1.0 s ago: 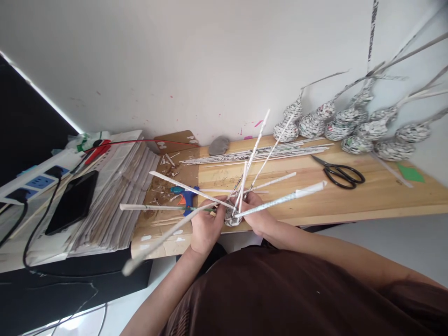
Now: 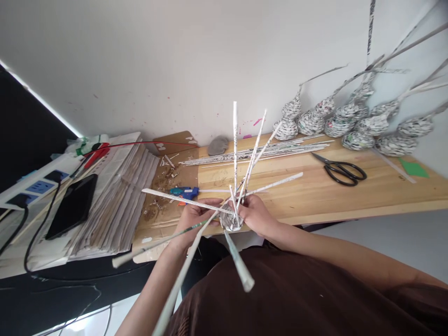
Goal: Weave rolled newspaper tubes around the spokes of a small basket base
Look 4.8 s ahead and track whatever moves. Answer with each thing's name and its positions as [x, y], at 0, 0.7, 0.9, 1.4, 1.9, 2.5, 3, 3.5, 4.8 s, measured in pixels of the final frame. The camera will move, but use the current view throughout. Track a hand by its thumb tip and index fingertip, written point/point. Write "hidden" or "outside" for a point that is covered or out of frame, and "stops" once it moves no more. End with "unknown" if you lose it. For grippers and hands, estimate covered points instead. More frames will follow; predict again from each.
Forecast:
small woven newspaper basket with long spokes: [231, 217] [230, 222] [229, 223] [231, 222] [225, 222] [230, 242] [227, 231] [227, 218] [229, 216]
left hand: [222, 208]/[221, 202] [226, 210]/[223, 209] [228, 213]/[223, 211] [227, 211]/[224, 210] [221, 208]/[219, 209] [230, 226]/[229, 228] [225, 215]/[226, 215] [223, 205]/[225, 204] [222, 207]/[225, 204]
right hand: [226, 204]/[228, 207] [225, 209]/[227, 211] [225, 209]/[226, 211] [229, 208]/[224, 208] [233, 214]/[225, 205] [231, 214]/[229, 221] [231, 217]/[224, 215] [228, 205]/[224, 203] [226, 197]/[229, 201]

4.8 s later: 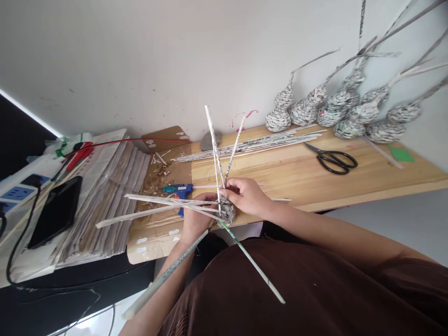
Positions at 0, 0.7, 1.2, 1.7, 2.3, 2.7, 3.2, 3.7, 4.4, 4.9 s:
right hand: [220, 192]/[224, 196] [225, 197]/[225, 198] [238, 190]/[233, 193] [234, 186]/[232, 190] [237, 194]/[232, 198] [233, 189]/[231, 192] [225, 187]/[225, 192] [220, 203]/[220, 204] [235, 199]/[237, 201] [235, 193]/[233, 192]

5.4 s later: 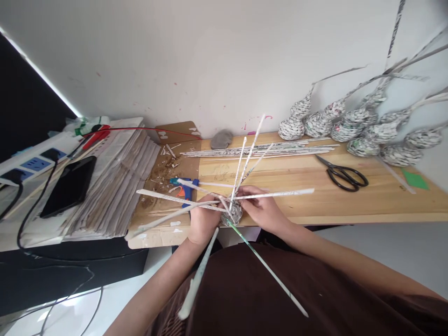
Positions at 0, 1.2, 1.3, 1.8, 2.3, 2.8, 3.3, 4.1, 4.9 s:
right hand: [238, 201]/[234, 194] [236, 211]/[227, 202] [236, 211]/[227, 200] [233, 210]/[226, 201] [233, 205]/[226, 205] [237, 197]/[230, 200] [234, 199]/[231, 193] [233, 198]/[229, 200] [234, 193]/[237, 201]

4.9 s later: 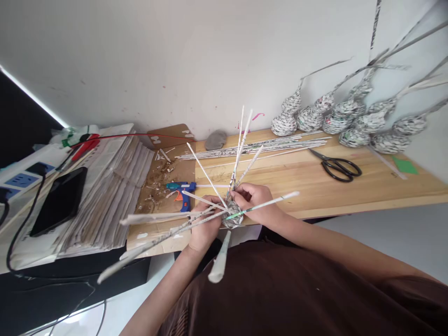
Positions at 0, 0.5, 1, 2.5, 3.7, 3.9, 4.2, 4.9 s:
small woven newspaper basket with long spokes: [232, 213] [230, 212] [228, 212] [227, 212] [227, 217] [226, 217] [222, 209] [221, 209]
left hand: [225, 203]/[224, 203] [222, 205]/[225, 201] [225, 201]/[227, 197] [218, 213]/[219, 192] [224, 205]/[227, 202] [222, 203]/[226, 201] [215, 198]/[221, 196] [217, 200]/[226, 199]
right hand: [232, 193]/[236, 200] [230, 197]/[231, 202] [232, 198]/[228, 200] [233, 198]/[227, 198] [233, 198]/[232, 207] [230, 206]/[235, 212] [235, 190]/[231, 204] [223, 215]/[219, 214]

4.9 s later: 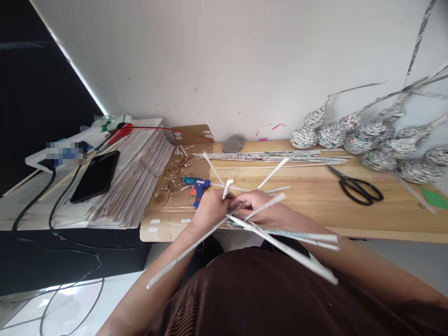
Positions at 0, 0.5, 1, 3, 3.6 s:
right hand: [234, 215]/[230, 214] [235, 216]/[237, 215] [248, 186]/[247, 194] unknown

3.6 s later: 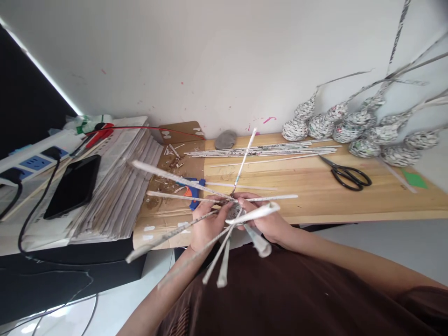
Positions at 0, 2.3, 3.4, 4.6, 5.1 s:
right hand: [238, 199]/[232, 197] [245, 194]/[243, 197] [235, 194]/[237, 191] [240, 199]/[243, 174] [237, 202]/[242, 195]

